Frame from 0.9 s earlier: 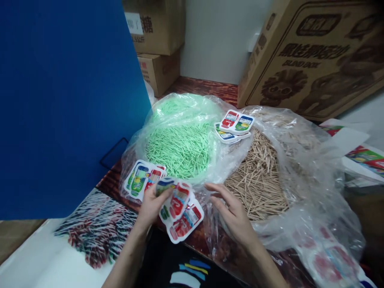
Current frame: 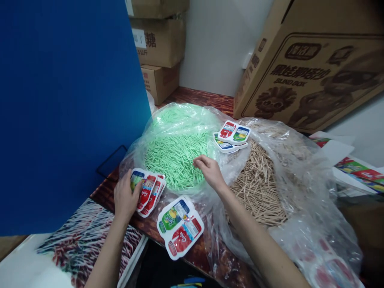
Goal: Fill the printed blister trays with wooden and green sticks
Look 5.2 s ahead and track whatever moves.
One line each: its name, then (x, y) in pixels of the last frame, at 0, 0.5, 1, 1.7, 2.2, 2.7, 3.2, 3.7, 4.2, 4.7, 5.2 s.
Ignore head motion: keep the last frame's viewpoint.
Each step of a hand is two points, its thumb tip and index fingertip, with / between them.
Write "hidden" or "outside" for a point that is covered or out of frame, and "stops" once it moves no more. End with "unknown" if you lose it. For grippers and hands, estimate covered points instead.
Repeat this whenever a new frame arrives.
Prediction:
printed red and green twin pack: (181, 226) (181, 226) (181, 226) (181, 226) (181, 226) (181, 226) (181, 226) (181, 226) (191, 219) (193, 218) (196, 215)
bunch of green sticks: hidden hidden (198, 151) (206, 169) (203, 173) (204, 198) (209, 207) (212, 225) (214, 226) stops
left hand: (141, 181)/(133, 169) (139, 181)/(135, 172) (139, 180)/(136, 171) (181, 199)/(184, 195) (183, 203)/(187, 200) (194, 177)/(197, 174) (199, 190)/(200, 182) (180, 215)/(180, 202) (178, 203)/(177, 201) (180, 200)/(179, 205) (179, 202)/(181, 201)
right hand: (198, 161)/(193, 163) (182, 153)/(182, 151) (195, 144)/(193, 144) (203, 164)/(210, 167) (199, 172)/(201, 175) (201, 193)/(200, 199) (202, 204)/(202, 206) (208, 225)/(202, 226) (211, 224)/(202, 223) (211, 225)/(203, 223) (212, 225)/(205, 224)

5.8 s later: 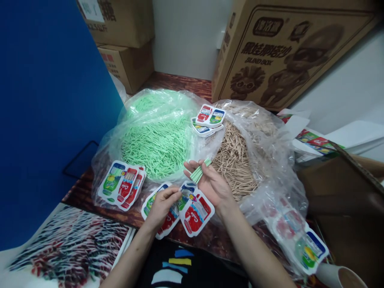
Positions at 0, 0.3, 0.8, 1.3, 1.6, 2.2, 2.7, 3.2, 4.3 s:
printed red and green twin pack: (192, 208) (190, 204) (192, 195) (194, 202) (197, 204) (195, 201) (186, 199) (187, 198) (184, 200)
bunch of green sticks: (200, 171) (192, 176) hidden hidden hidden hidden hidden hidden hidden
bunch of wooden sticks: hidden hidden hidden hidden hidden hidden (247, 182) (232, 182) (208, 221)
left hand: (181, 194)/(182, 194) (180, 191)/(181, 189) (186, 198)/(186, 189) (189, 199)/(189, 202) (197, 203)/(196, 200) (194, 199)/(191, 199) (187, 198)/(184, 194) (189, 195)/(186, 190) (183, 197)/(180, 192)
right hand: (200, 162)/(201, 165) (189, 177)/(186, 175) (198, 188)/(186, 185) (195, 197)/(201, 206) (197, 195)/(202, 206) (246, 190)/(242, 187) (243, 185)/(243, 188) (231, 181)/(227, 179) (205, 218)/(200, 219)

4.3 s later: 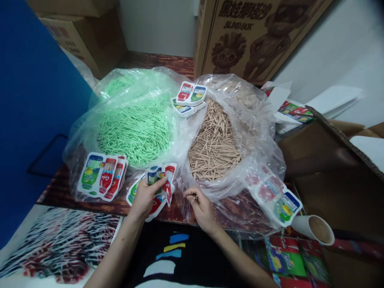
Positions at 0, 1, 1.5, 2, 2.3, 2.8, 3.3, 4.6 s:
printed red and green twin pack: (162, 179) (160, 179) (166, 181) (171, 184) (177, 185) (179, 186) (182, 188) (178, 183)
bunch of wooden sticks: (194, 197) (196, 189) (196, 181) (200, 169) (197, 157) (196, 162) (197, 166) hidden
left hand: (166, 178)/(164, 174) (165, 177)/(162, 174) (169, 180)/(167, 178) (174, 180)/(174, 180) (179, 182)/(180, 180) (181, 184)/(180, 184) (184, 187)/(182, 181) (179, 181)/(179, 181)
right hand: (190, 195)/(186, 197) (190, 189)/(184, 192) (191, 180)/(186, 183) (197, 166)/(195, 167) (199, 148)/(199, 149) (197, 153)/(197, 155) (197, 160)/(197, 161) (188, 172)/(186, 169)

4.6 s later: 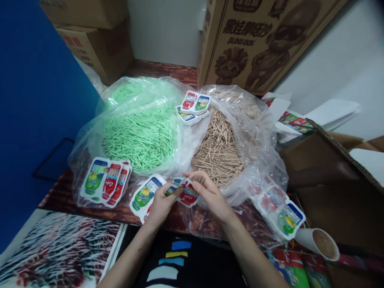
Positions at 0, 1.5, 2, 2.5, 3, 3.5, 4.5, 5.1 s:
printed red and green twin pack: (183, 191) (180, 189) (174, 190) (116, 189) (109, 179) (110, 179) (100, 179) (102, 181)
bunch of green sticks: hidden hidden hidden hidden hidden hidden (151, 143) (164, 156)
left hand: (184, 189)/(183, 189) (179, 189)/(180, 188) (178, 191)/(178, 191) (118, 186)/(116, 183) (97, 171)/(86, 161) (98, 177)/(97, 169) (116, 171)/(119, 165) (164, 170)/(162, 173)
right hand: (195, 181)/(191, 178) (209, 178)/(213, 174) (186, 187)/(185, 190) (186, 186)/(180, 180) (167, 169)/(162, 171) (139, 151)/(139, 154) (146, 134)/(144, 137) (162, 148)/(162, 149)

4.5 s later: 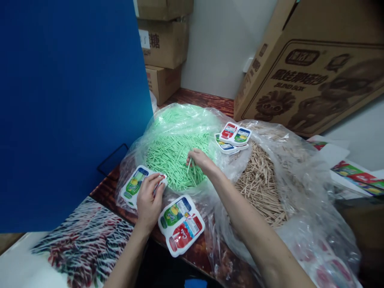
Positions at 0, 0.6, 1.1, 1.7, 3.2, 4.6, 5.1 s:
printed red and green twin pack: (181, 224) (181, 224) (181, 224) (181, 224) (189, 220) (216, 231) (218, 229)
bunch of green sticks: (191, 164) (204, 181) (203, 219) (214, 214) (216, 227) hidden hidden
left hand: (163, 184)/(165, 179) (203, 196)/(200, 198) (196, 205)/(196, 197) (192, 206)/(195, 199) (180, 203)/(182, 201) (204, 215)/(206, 212) (211, 228)/(210, 232)
right hand: (188, 155)/(187, 158) (204, 172)/(203, 174) (200, 219)/(198, 220) (206, 221)/(204, 222) (211, 225)/(204, 225) (220, 216)/(212, 212) (221, 225)/(222, 234)

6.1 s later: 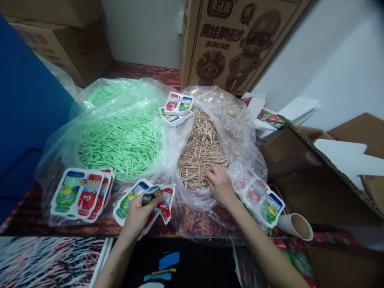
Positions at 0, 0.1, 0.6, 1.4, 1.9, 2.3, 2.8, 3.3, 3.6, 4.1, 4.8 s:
printed red and green twin pack: (159, 200) (156, 200) (154, 200) (153, 200) (150, 201) (158, 197) (153, 196) (148, 198) (150, 197) (151, 198) (156, 198)
bunch of wooden sticks: hidden hidden hidden hidden (207, 167) (203, 166) (187, 206) (186, 211) stops
left hand: (163, 197)/(161, 196) (161, 197)/(159, 195) (158, 198)/(156, 195) (156, 199)/(154, 194) (154, 201)/(153, 197) (161, 195)/(158, 192) (159, 194)/(156, 190) (154, 198)/(150, 192) (156, 196)/(152, 190) (157, 197)/(153, 192) (161, 198)/(159, 194)
right hand: (205, 177)/(203, 179) (204, 176)/(203, 177) (201, 171)/(202, 174) (206, 183)/(204, 180) (204, 169)/(204, 172) (200, 161)/(199, 162) (184, 208)/(179, 211) (183, 210)/(176, 211) stops

